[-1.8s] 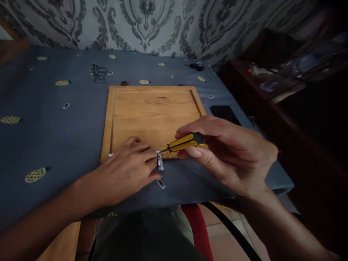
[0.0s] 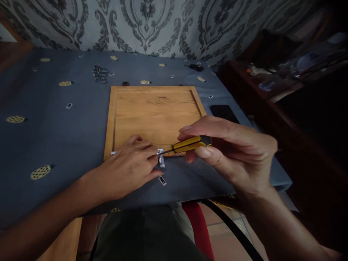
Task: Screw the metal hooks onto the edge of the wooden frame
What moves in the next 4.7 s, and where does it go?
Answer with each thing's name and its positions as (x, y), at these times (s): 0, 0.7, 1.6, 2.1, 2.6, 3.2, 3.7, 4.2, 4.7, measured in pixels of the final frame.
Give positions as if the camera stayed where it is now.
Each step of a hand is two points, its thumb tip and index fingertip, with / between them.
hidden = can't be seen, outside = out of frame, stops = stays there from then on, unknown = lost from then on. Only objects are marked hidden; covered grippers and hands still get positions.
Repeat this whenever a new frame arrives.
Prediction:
yellow and black screwdriver: (186, 145) (187, 145) (184, 145) (183, 147) (183, 144) (188, 139) (195, 136) (188, 135) (186, 134)
right hand: (184, 150)/(181, 132) (179, 151)/(187, 138) (191, 149)/(183, 129) (185, 155)/(179, 132) (178, 156)/(177, 132) (182, 140)/(183, 131) (194, 133)/(195, 122) (186, 131)/(187, 123) (183, 132)/(184, 123)

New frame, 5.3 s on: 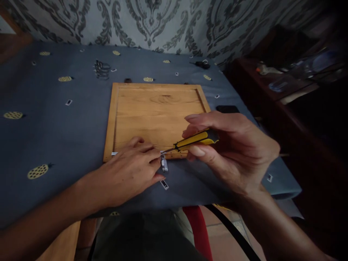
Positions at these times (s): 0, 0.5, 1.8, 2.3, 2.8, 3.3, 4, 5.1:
yellow and black screwdriver: (191, 142) (189, 144) hidden (199, 142) (195, 143) (197, 139) (194, 140) (203, 138)
right hand: (184, 149)/(191, 120) (182, 148)/(188, 138) unknown

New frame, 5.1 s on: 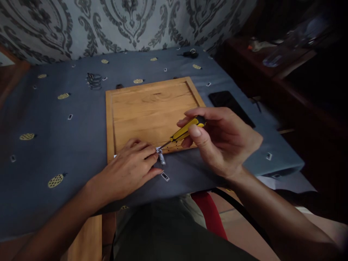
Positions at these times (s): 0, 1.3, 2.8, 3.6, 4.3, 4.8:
yellow and black screwdriver: (183, 132) (174, 139) (196, 127) (177, 135) (172, 135) (192, 133)
right hand: (183, 129)/(183, 114) (168, 143)/(169, 137) (192, 121)/(194, 115) (171, 137)/(175, 130) (166, 138)/(166, 130) (192, 129)/(192, 117)

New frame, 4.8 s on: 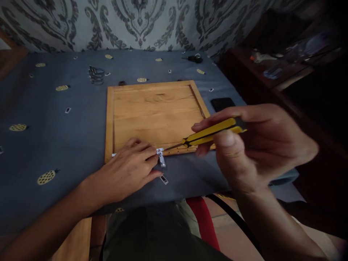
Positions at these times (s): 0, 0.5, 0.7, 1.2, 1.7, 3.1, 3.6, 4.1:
yellow and black screwdriver: (203, 136) (192, 142) (189, 142) (185, 144) (182, 145) (181, 147) (184, 145) (231, 125)
right hand: (203, 131)/(206, 119) (189, 142)/(190, 130) (185, 143)/(188, 130) (182, 146)/(183, 131) (183, 151)/(178, 127) (177, 151)/(177, 138) (185, 146)/(176, 137) (258, 107)/(237, 107)

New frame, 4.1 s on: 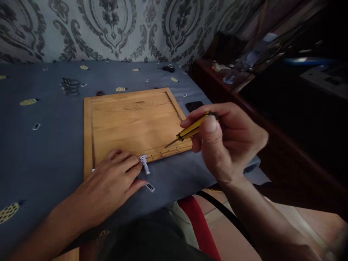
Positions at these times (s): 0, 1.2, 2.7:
yellow and black screwdriver: (191, 130) hidden (152, 144)

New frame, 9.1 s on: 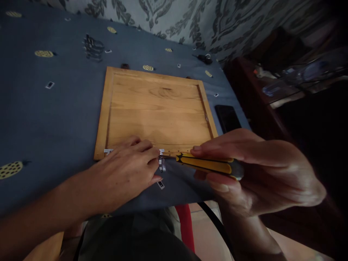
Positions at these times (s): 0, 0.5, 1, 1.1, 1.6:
yellow and black screwdriver: hidden hidden (219, 152) (213, 152) (203, 150)

